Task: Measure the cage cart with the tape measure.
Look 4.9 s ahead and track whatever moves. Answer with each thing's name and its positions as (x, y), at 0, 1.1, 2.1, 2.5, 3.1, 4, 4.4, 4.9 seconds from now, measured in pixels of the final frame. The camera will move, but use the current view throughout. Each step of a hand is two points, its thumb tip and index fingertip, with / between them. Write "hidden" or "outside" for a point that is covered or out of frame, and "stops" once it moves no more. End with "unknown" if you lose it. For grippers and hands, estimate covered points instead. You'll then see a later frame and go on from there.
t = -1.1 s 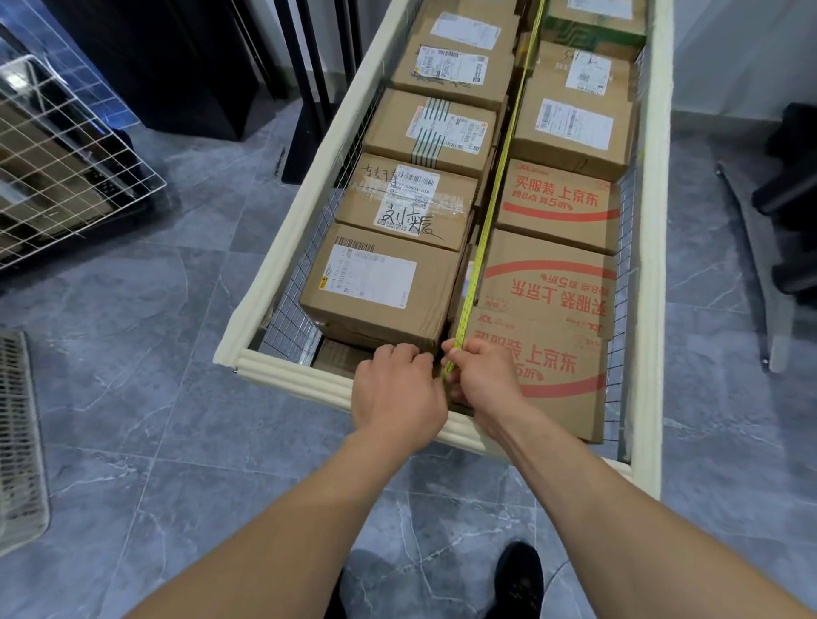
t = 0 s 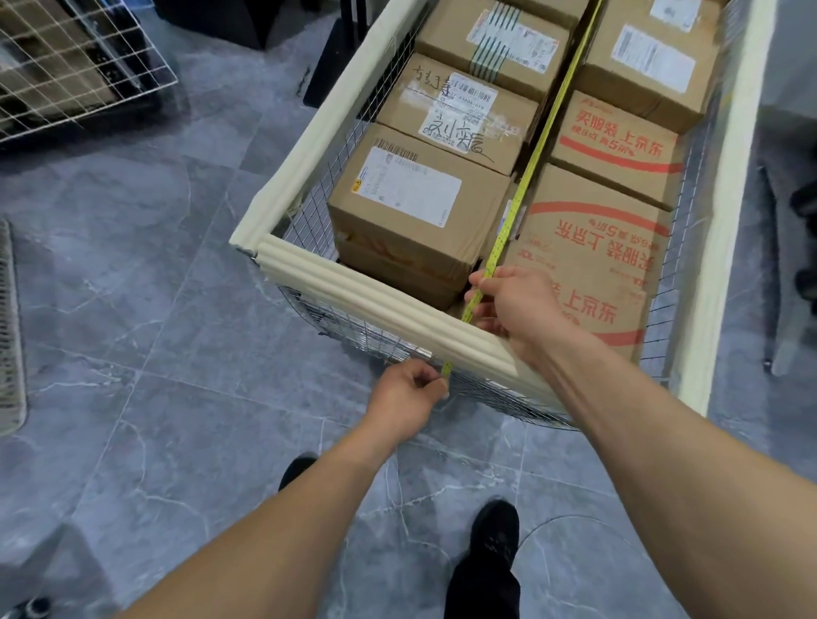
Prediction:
yellow tape measure: (530, 168) (523, 180) (515, 211) (516, 208) (523, 201) (521, 179) (521, 173) (524, 170)
left hand: (442, 383)/(441, 390) (446, 381)/(442, 384) (427, 380)/(427, 373) (434, 370)/(433, 367) (424, 363)/(427, 363) (436, 356)/(437, 359) stops
right hand: (484, 287)/(472, 284) (472, 282)/(464, 283) (489, 276)/(493, 271) (488, 275)/(490, 274) (491, 272)/(492, 269) (481, 276)/(472, 271) (479, 286)/(471, 273) (482, 282)/(482, 259)

